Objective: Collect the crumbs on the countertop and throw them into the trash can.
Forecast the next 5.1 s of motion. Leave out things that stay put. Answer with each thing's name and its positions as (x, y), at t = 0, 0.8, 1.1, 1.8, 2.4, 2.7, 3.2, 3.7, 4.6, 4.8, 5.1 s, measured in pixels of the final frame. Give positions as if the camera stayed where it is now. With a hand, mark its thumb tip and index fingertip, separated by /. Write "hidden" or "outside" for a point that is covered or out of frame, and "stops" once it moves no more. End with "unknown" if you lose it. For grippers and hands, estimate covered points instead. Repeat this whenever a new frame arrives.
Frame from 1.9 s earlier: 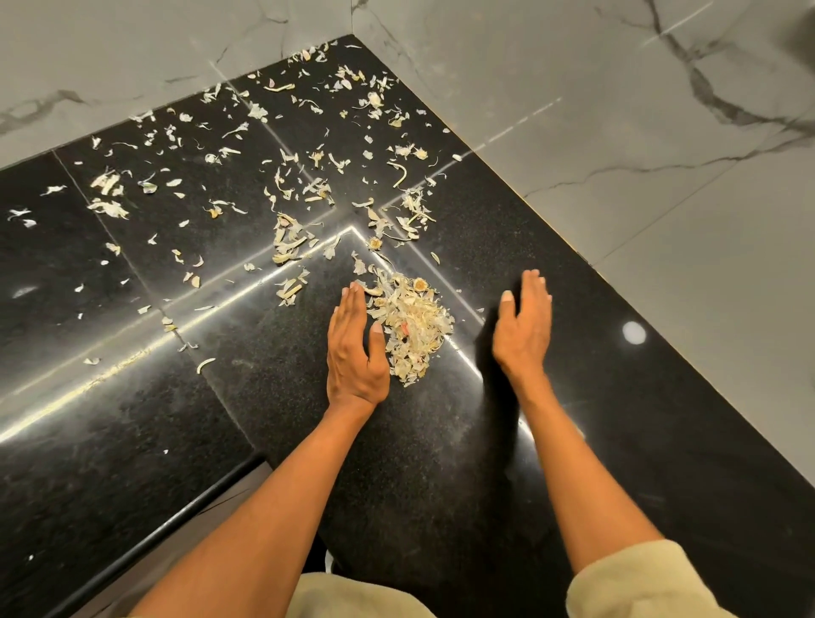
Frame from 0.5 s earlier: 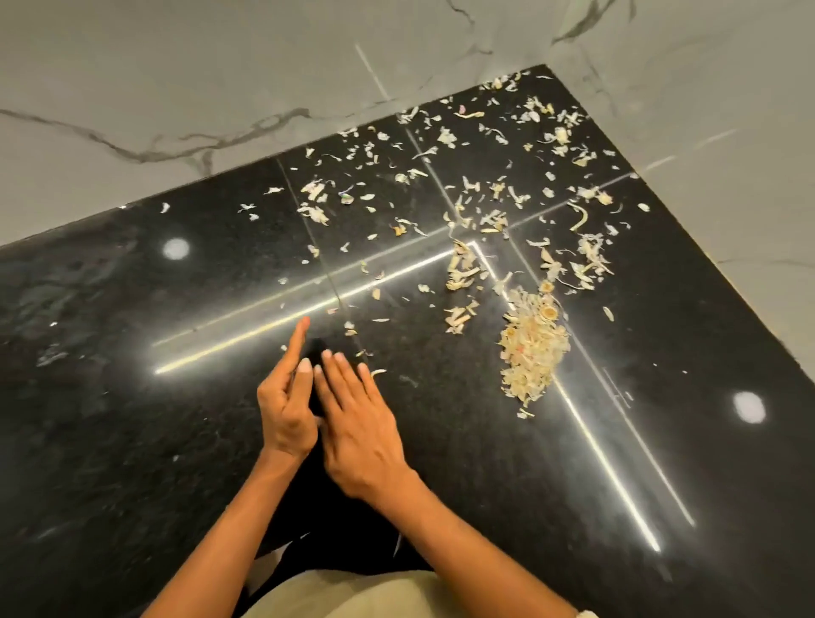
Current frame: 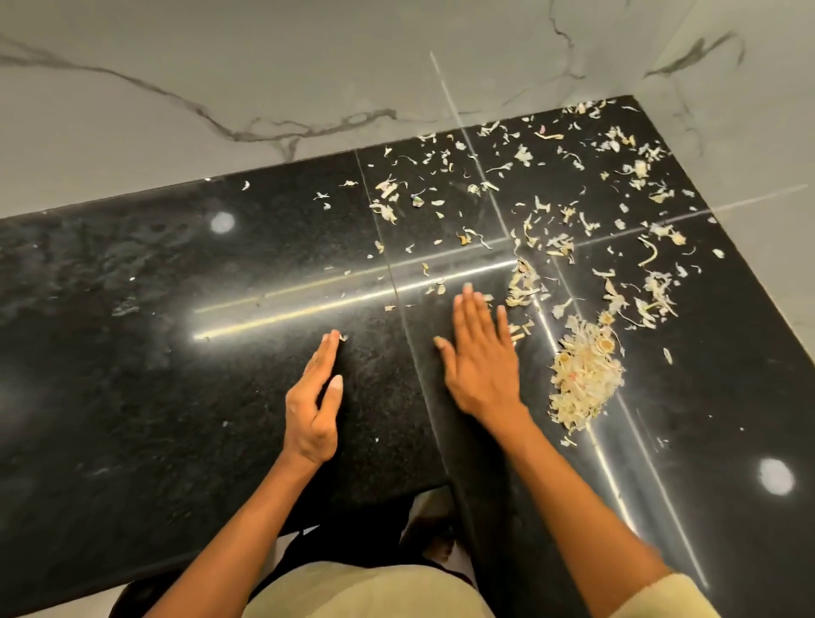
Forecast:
pale garlic peel scraps: (586, 363) (575, 378) (575, 378) (560, 380) (557, 364) (562, 359) (563, 347) (566, 343) (587, 331) (521, 290) (527, 287)
left hand: (339, 376)/(334, 342) (191, 435)/(184, 402) (199, 442)/(192, 408) (203, 428)/(194, 393) (230, 313)/(222, 286) (248, 252)/(238, 228) (253, 195)/(235, 169) (384, 209)/(390, 187) (370, 183)/(364, 160) (388, 171)/(381, 143) (410, 165)/(412, 132)
right hand: (445, 336)/(466, 300) (340, 356)/(358, 311) (297, 395)/(307, 345) (337, 322)/(353, 283) (362, 266)/(392, 231) (307, 267)/(326, 228) (367, 240)/(392, 208) (386, 240)/(411, 202) (455, 186)/(475, 162) (512, 165)/(533, 155) (568, 167)/(601, 155)

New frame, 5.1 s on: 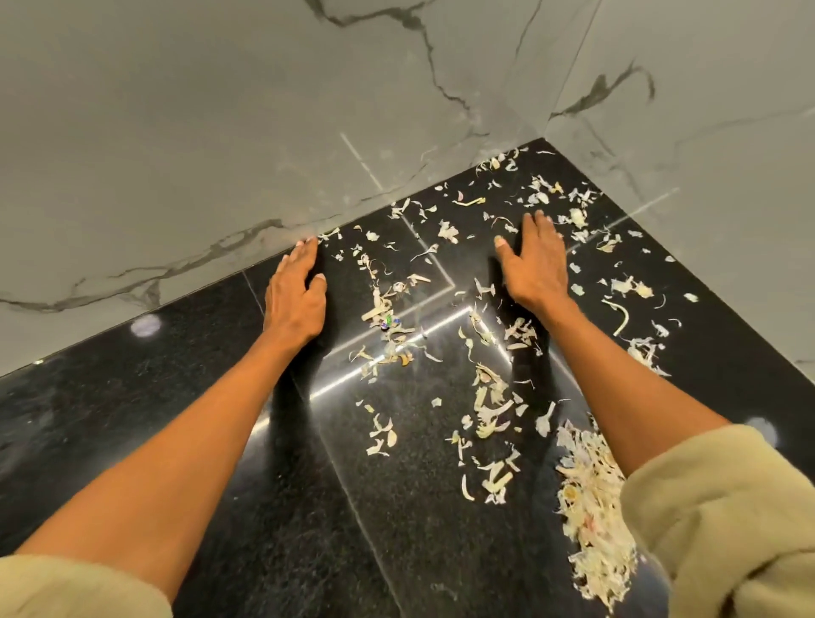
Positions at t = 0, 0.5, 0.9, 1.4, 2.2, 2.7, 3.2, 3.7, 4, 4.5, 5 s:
pale garlic peel scraps: (497, 395) (494, 396) (491, 395) (486, 353) (482, 319) (479, 314) (479, 314) (479, 317) (482, 315) (479, 320) (479, 321)
left hand: (316, 275)/(310, 235) (384, 266)/(395, 237) (396, 260)/(388, 210) (423, 229)/(426, 191) (418, 222)/(424, 186) (398, 213)/(403, 189) (394, 214)/(406, 188) (397, 214)/(407, 187) (402, 211)/(410, 185) (433, 223)/(449, 204) (427, 221)/(438, 192)
right hand: (502, 236)/(533, 214) (488, 254)/(475, 229) (594, 231)/(600, 203) (578, 192)/(583, 174) (518, 185)/(501, 163) (498, 193)/(474, 181) (468, 194)/(442, 180) (447, 209)/(418, 199) (440, 217)/(413, 200) (498, 187)/(478, 180) (497, 196)/(468, 193)

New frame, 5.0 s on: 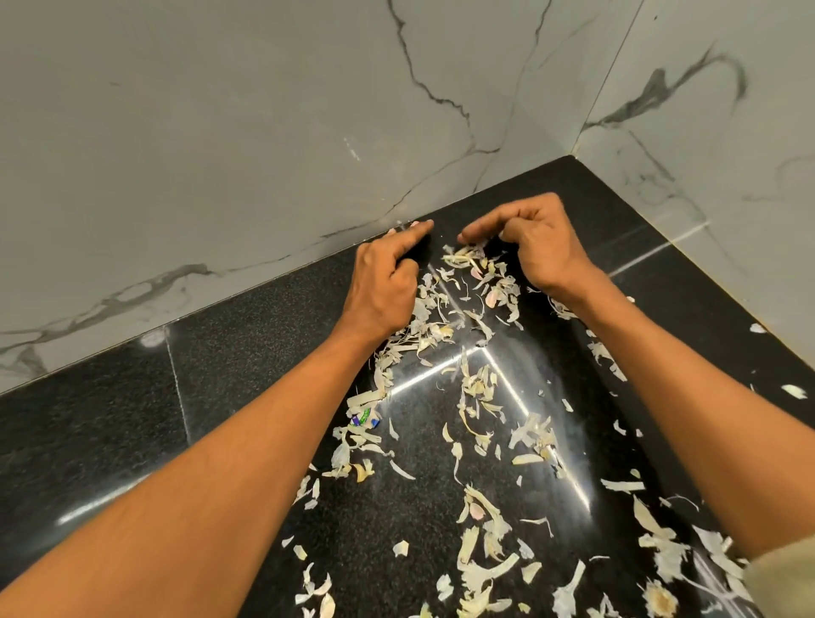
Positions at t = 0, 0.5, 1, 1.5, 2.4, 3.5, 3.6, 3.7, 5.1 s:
pale garlic peel scraps: (474, 414) (477, 420) (481, 445) (537, 545) outside outside outside outside outside
left hand: (409, 265)/(427, 225) (409, 266)/(422, 219) (428, 305)/(454, 259) (445, 415)/(474, 353) (225, 473)/(234, 418) (319, 609)/(346, 511) (298, 605)/(327, 511) (264, 585)/(292, 502) outside
right hand: (507, 233)/(468, 228) (504, 251)/(467, 241) (489, 309)/(457, 277) (514, 421)/(471, 375) (205, 536)/(233, 438) (457, 554)/(519, 489) (434, 570)/(499, 499) (359, 587)/(416, 502) outside

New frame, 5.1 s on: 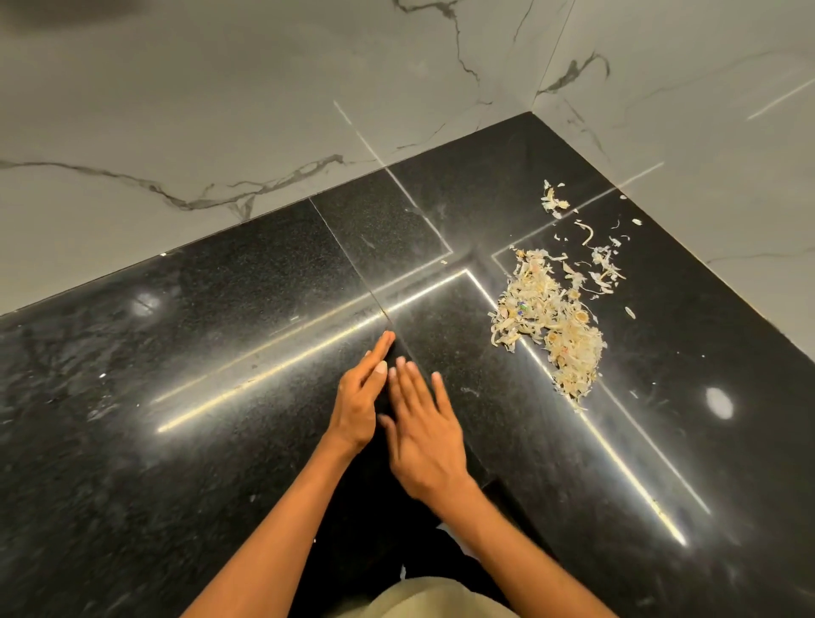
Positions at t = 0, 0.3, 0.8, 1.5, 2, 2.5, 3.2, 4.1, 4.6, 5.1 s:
pale garlic peel scraps: (554, 321) (558, 320) (559, 318) (564, 313) (558, 284) (558, 296) (533, 310) (543, 300) (539, 306) (545, 326)
left hand: (389, 365)/(393, 339) (393, 363)/(397, 336) (425, 364)/(409, 335) (553, 337)/(526, 305) (544, 303)/(516, 277) (536, 271)/(513, 249) (541, 203)/(534, 183) (544, 212)/(555, 203) (548, 238)/(567, 233) (538, 291)/(571, 280)
right hand: (394, 407)/(406, 365) (473, 334)/(488, 303) (457, 357)/(463, 323) (599, 369)/(636, 351) (557, 299)/(590, 288) (651, 280)/(675, 278) (629, 219)/(635, 204) (601, 242)/(585, 222) (581, 232)/(566, 225) (575, 276)/(555, 271)

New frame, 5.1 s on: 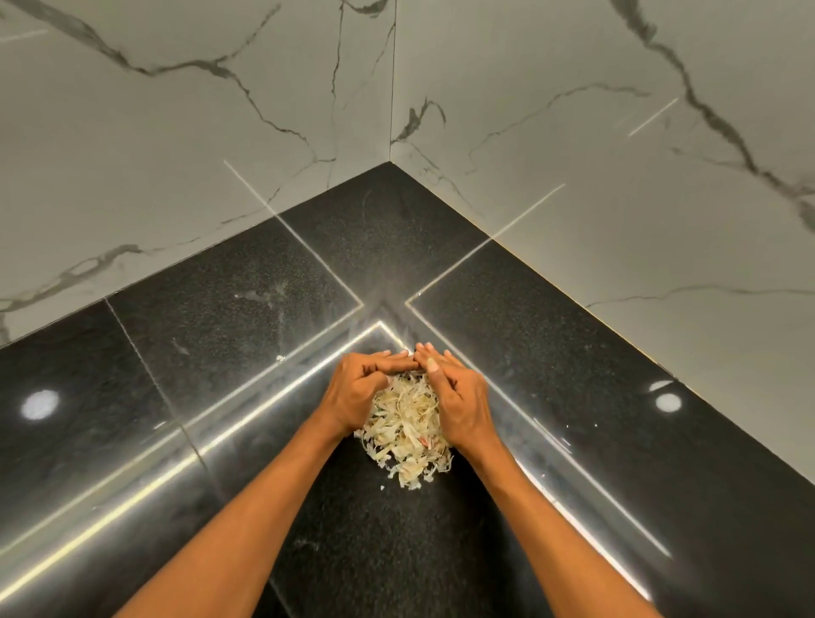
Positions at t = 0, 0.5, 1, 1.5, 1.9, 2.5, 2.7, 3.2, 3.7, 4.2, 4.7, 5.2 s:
pale garlic peel scraps: (407, 423) (406, 441) (405, 440) (405, 440) (414, 441) (417, 443) (417, 443) (417, 443) (413, 442) (410, 438) stops
left hand: (388, 383)/(423, 365) (367, 393)/(381, 356) (303, 362)/(286, 324) (351, 385)/(350, 352) (380, 413)/(377, 372) (384, 421)/(380, 373) (385, 423)/(381, 374) (381, 419)/(379, 374) (378, 416)/(374, 373) (372, 414)/(374, 375) (355, 405)/(367, 376) (360, 407)/(370, 377)
right hand: (428, 359)/(412, 351) (436, 357)/(423, 344) (419, 328)/(412, 303) (452, 377)/(447, 347) (496, 421)/(502, 386) (579, 433)/(613, 411) (522, 455)/(563, 421) (496, 480)/(533, 441) (419, 495)/(449, 446) (406, 523)/(406, 489) (383, 541)/(382, 502) (437, 510)/(432, 496)

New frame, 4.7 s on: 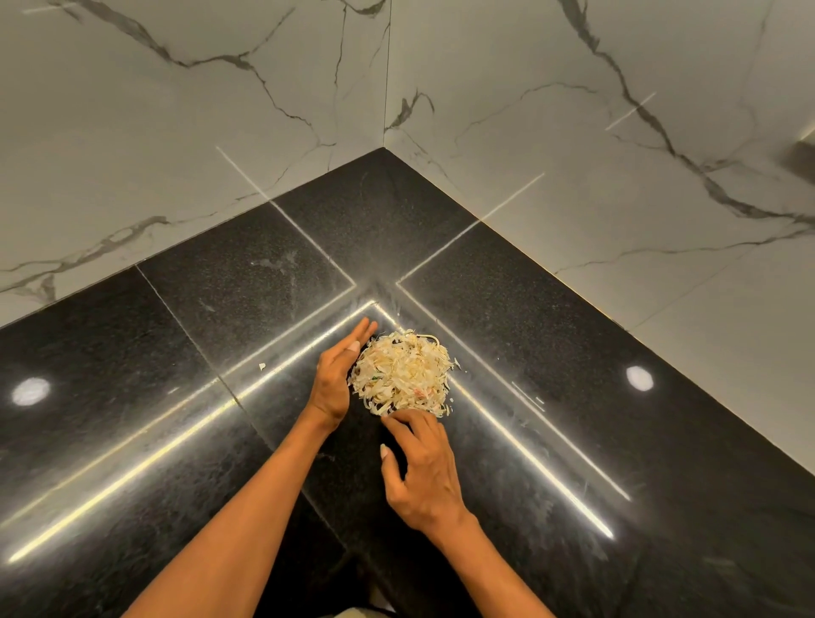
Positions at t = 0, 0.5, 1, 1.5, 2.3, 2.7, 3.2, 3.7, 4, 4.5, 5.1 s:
left hand: (362, 346)/(370, 325) (366, 348)/(373, 326) (368, 350)/(373, 328) (380, 352)/(380, 327) (392, 343)/(400, 325) (391, 347)/(401, 328) (380, 349)/(387, 322) (381, 362)/(382, 338) (381, 361)/(382, 336) (381, 364)/(387, 335) (380, 341)/(398, 317)
right hand: (388, 448)/(386, 420) (430, 424)/(425, 416) (451, 401)/(449, 399) (407, 357)/(416, 333) (413, 353)/(421, 334) (413, 349)/(414, 331) (423, 346)/(419, 332) (411, 345)/(401, 332) (402, 354)/(386, 344) (402, 361)/(391, 344) (432, 342)/(409, 323)

